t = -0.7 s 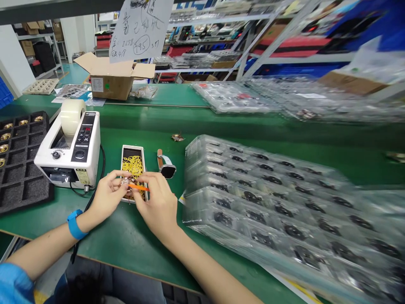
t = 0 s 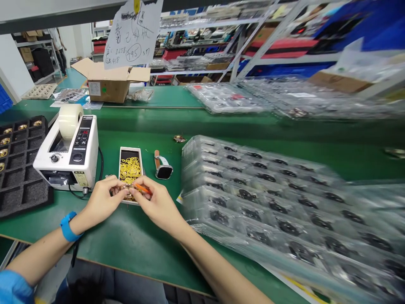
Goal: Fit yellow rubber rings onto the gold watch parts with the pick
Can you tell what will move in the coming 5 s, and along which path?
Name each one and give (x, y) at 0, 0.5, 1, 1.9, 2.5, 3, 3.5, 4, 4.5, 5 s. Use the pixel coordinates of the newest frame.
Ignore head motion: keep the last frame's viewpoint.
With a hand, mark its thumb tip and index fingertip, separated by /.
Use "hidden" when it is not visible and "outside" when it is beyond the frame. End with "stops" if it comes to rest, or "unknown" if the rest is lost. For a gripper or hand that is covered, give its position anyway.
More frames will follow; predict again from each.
gold watch case: (121, 188) (125, 185) (127, 189) (126, 187) (124, 188) (124, 194) (124, 192) (125, 185) (143, 174) (138, 178)
orange pick: (142, 189) (151, 209) (150, 200) (147, 197) (146, 199) (152, 209) (149, 209) (157, 194) (166, 192) (166, 186)
left hand: (127, 189)/(127, 196) (129, 187)/(123, 180) (137, 191)/(133, 181) (129, 191)/(133, 183) (132, 190)/(129, 184) (135, 193)/(126, 192) (132, 193)/(125, 194) (123, 186)/(130, 185) (110, 196)/(114, 189) (70, 177)/(72, 186)
right hand: (132, 189)/(133, 193) (135, 194)/(127, 193) (134, 188)/(129, 187) (132, 188)/(129, 187) (132, 190)/(129, 189) (136, 193)/(131, 196) (133, 194)/(134, 202) (134, 183)/(141, 202) (141, 182)/(146, 190) (145, 182)/(144, 188)

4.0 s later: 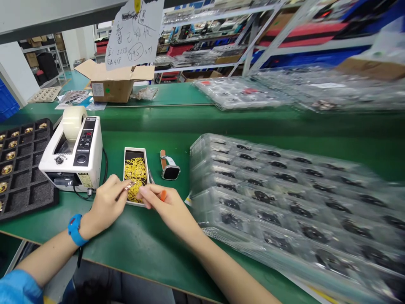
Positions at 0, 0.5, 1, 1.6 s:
gold watch case: (130, 187) (148, 175) (142, 180) (138, 189)
orange pick: (163, 196) (172, 193) (172, 188) (156, 191)
left hand: (128, 187)/(134, 187) (114, 198)/(118, 191) (74, 179)/(76, 188) (133, 186)/(129, 198)
right hand: (139, 185)/(146, 204) (146, 183)/(151, 192) (149, 184)/(149, 190) (146, 186)/(147, 192)

